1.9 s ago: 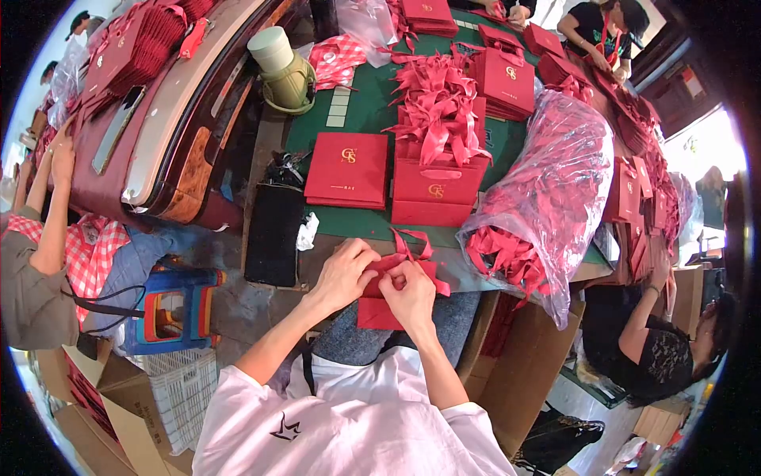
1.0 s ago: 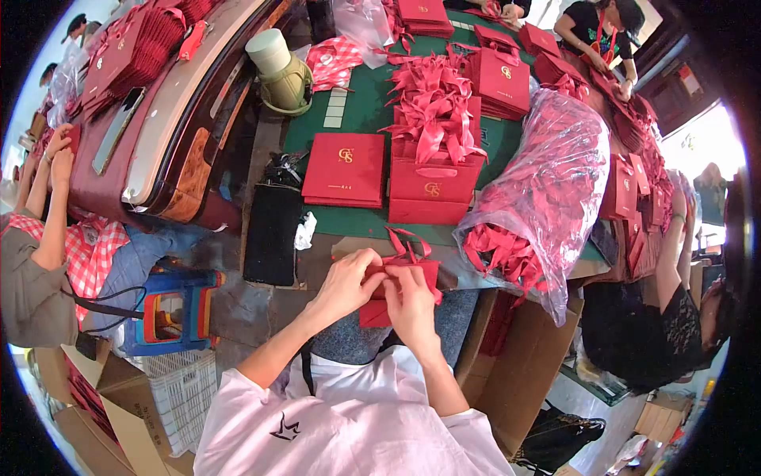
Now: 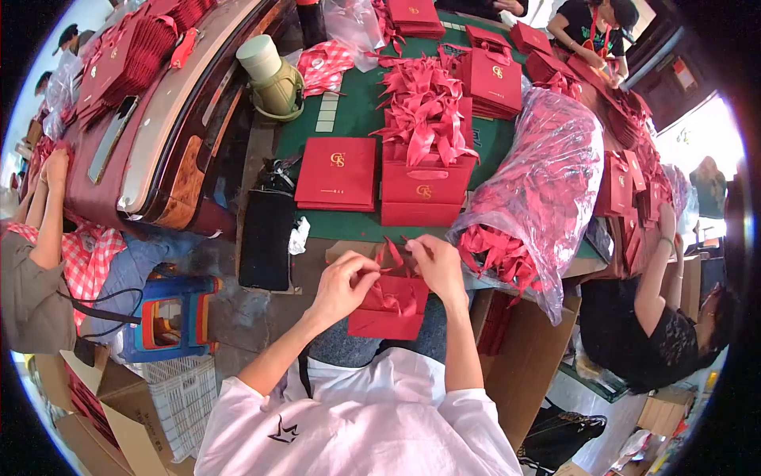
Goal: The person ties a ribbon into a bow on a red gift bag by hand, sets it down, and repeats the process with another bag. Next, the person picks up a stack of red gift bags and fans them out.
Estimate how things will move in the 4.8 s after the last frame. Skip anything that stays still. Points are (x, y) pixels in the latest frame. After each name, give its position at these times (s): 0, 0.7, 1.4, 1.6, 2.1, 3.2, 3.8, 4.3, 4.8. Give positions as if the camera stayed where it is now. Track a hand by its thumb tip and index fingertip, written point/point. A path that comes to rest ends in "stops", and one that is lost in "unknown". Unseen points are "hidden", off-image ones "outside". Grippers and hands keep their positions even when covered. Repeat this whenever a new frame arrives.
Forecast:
red paper gift bag: (388, 307) (386, 305) (389, 305) (390, 294) (399, 317) (431, 190) stops
red satin ribbon: (395, 297) (396, 295) (403, 295) (410, 273) (429, 264) (438, 184) stops
left hand: (378, 275)/(373, 269) (389, 266)/(385, 258) (396, 273)/(391, 266) (391, 271)/(385, 242) (386, 326)/(380, 286) (407, 188)/(387, 159) (382, 204)/(362, 167) (387, 217)/(382, 179) (333, 218)/(338, 176)
right hand: (410, 243)/(410, 251) (409, 263)/(413, 261) (406, 265)/(406, 262) (421, 254)/(419, 253) (447, 227)/(445, 226) (432, 279)/(427, 277) (431, 280)/(428, 279) (410, 248)/(426, 218) (410, 265)/(418, 247)

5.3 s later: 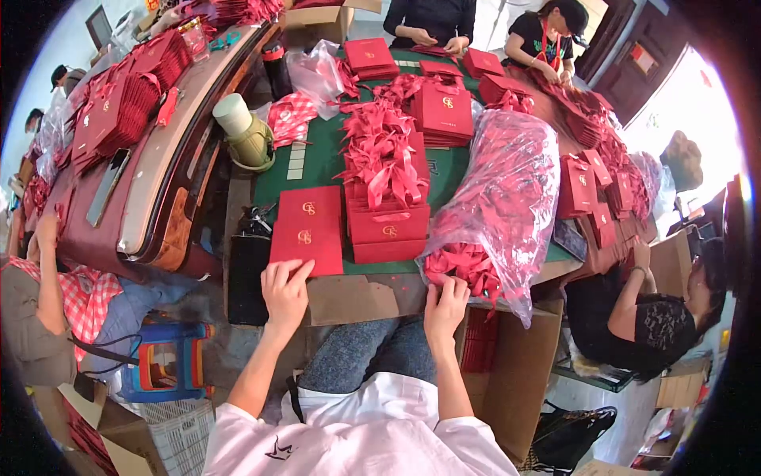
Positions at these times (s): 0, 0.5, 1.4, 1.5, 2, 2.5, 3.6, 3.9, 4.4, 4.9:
red paper gift bag: (306, 246) (340, 306) (343, 306) (342, 306) (344, 308) (352, 308) (361, 319) stops
red satin ribbon: (445, 276) (407, 281) (370, 310) (369, 310) (351, 315) (368, 331) (364, 325) stops
left hand: (299, 280)/(310, 264) (334, 342)/(347, 330) (364, 304)/(362, 290) (364, 304)/(361, 292) (322, 296)/(316, 293) (362, 300)/(355, 270) (367, 312)/(361, 290) (365, 312)/(362, 293) (365, 311)/(367, 296) (362, 312)/(369, 302)
right hand: (435, 286)/(442, 278) (408, 298)/(409, 294) (383, 309)/(389, 304) (380, 302)/(388, 299) (384, 306)/(391, 304) (387, 309)/(393, 307) (377, 306)/(383, 304) stops

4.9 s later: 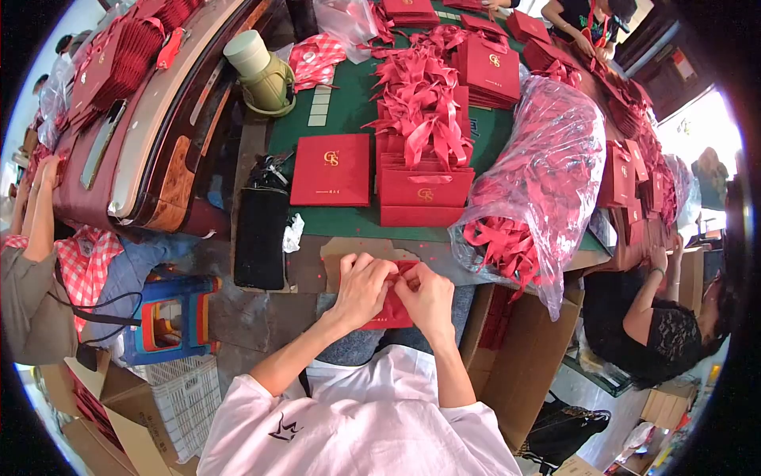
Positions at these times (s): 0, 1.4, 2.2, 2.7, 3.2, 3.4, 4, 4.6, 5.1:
red satin ribbon: (392, 297) (399, 294) (394, 291) (398, 288) (397, 269) (398, 270) (401, 276) stops
left hand: (385, 284)/(394, 273) (393, 293)/(403, 287) (394, 275)/(395, 261) (371, 277)/(371, 260) (361, 282)/(363, 263) (360, 280)/(363, 269) (365, 273)/(367, 269) (368, 280)/(371, 277) (377, 290)/(375, 280)
right hand: (401, 279)/(408, 280) (411, 280)/(412, 279) (425, 271)/(424, 266) (367, 337)/(362, 331) (376, 288)/(379, 282) (375, 285)/(380, 282) (378, 285)/(384, 282) (374, 288)/(382, 284) (399, 281)/(401, 274)

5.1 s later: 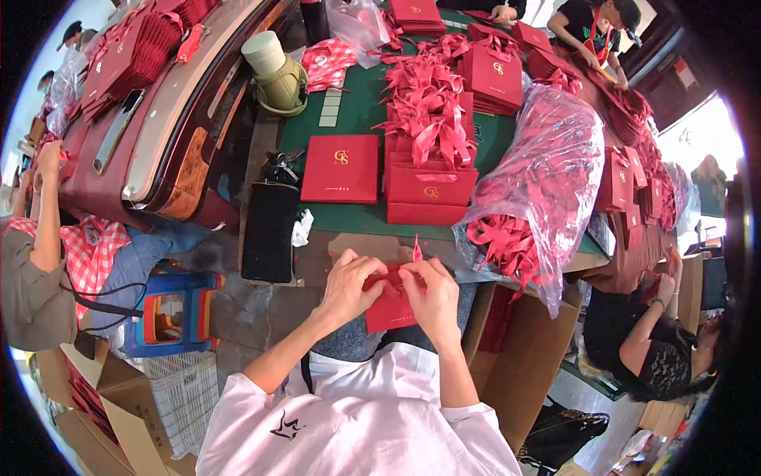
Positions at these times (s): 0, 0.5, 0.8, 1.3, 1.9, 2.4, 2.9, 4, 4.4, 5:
red satin ribbon: (410, 271) (409, 297) (417, 297) (410, 283) (410, 279) (428, 266) (439, 260) (396, 237) stops
red satin ribbon: hidden hidden hidden hidden hidden hidden hidden hidden (495, 254) (468, 267)
left hand: (383, 284)/(381, 274) (383, 295)/(390, 290) (382, 287)/(387, 281) (389, 259)/(381, 246) (395, 257)/(393, 253) (389, 263)/(380, 231) (380, 318)/(377, 283) (398, 310)/(401, 293) (384, 282)/(388, 259) (387, 283)/(389, 267)
right hand: (405, 274)/(407, 268) (393, 279)/(392, 276) (393, 265)/(391, 263) (402, 253)/(412, 253) (407, 254)/(406, 248) (438, 244)/(434, 245) (454, 230)/(450, 229) (489, 274)/(487, 263) (487, 271)/(487, 261) (417, 299)/(418, 293)

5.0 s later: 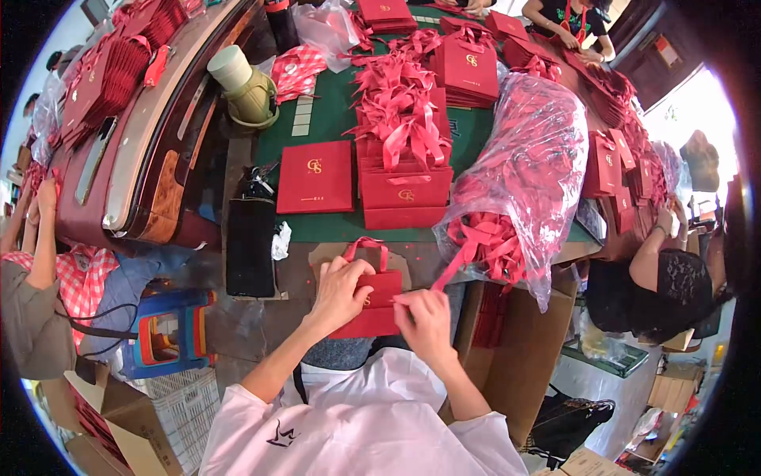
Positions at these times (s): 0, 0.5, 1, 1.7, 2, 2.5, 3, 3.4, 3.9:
red paper gift bag: (365, 303) (366, 305) (373, 306) (367, 309) (374, 312) (363, 295) (355, 294) stops
red satin ribbon: (449, 269) (440, 282) (443, 280) (446, 277) (409, 291) (409, 285) (396, 304) (377, 313) (382, 268)
left hand: (369, 291)/(370, 275) (371, 290)/(375, 275) (371, 291)/(379, 281) (387, 306)/(387, 300) (394, 309)/(389, 304) (377, 271)/(369, 263) (388, 327)/(384, 315) (362, 321)/(361, 308) (338, 286)/(335, 276)
right hand: (399, 306)/(400, 300) (386, 289)/(392, 288) (383, 291)/(387, 287) (390, 293)/(387, 287) (396, 261)/(397, 261) (416, 298)/(421, 292) (405, 273)/(408, 272) (371, 320)/(374, 293) (356, 294)/(358, 288)

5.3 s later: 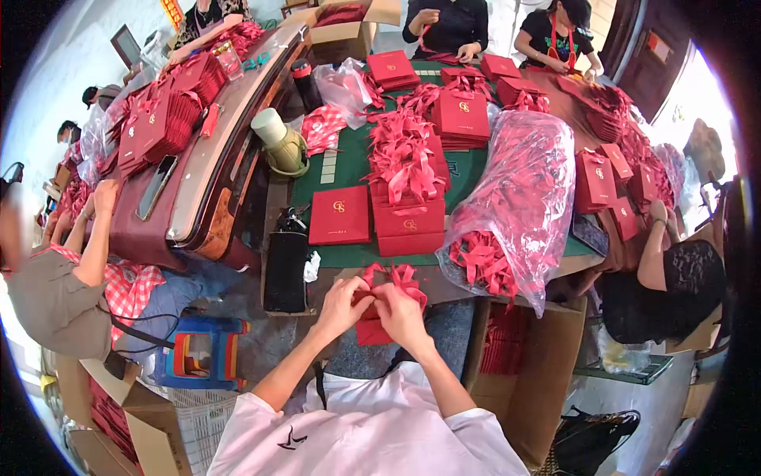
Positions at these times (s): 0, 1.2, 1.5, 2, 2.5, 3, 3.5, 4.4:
red paper gift bag: (383, 315) (389, 326) (389, 325) (386, 322) (387, 312) (392, 331) (393, 241) (404, 233)
red satin ribbon: (404, 283) (401, 316) (399, 318) (398, 316) (402, 307) (417, 280) (396, 211) (404, 222)
left hand: (370, 298)/(366, 290) (376, 299)/(368, 294) (384, 292)/(376, 284) (388, 288)/(384, 285) (380, 289)/(380, 272) (378, 336)/(377, 307) (380, 246)/(360, 209) (398, 251)/(365, 225)
right hand: (378, 300)/(378, 290) (408, 267)/(408, 267) (397, 279)/(408, 281) (394, 283)/(396, 279) (408, 274)/(407, 275) (430, 254)/(428, 255) (438, 275)/(433, 272) (438, 263)/(456, 244)

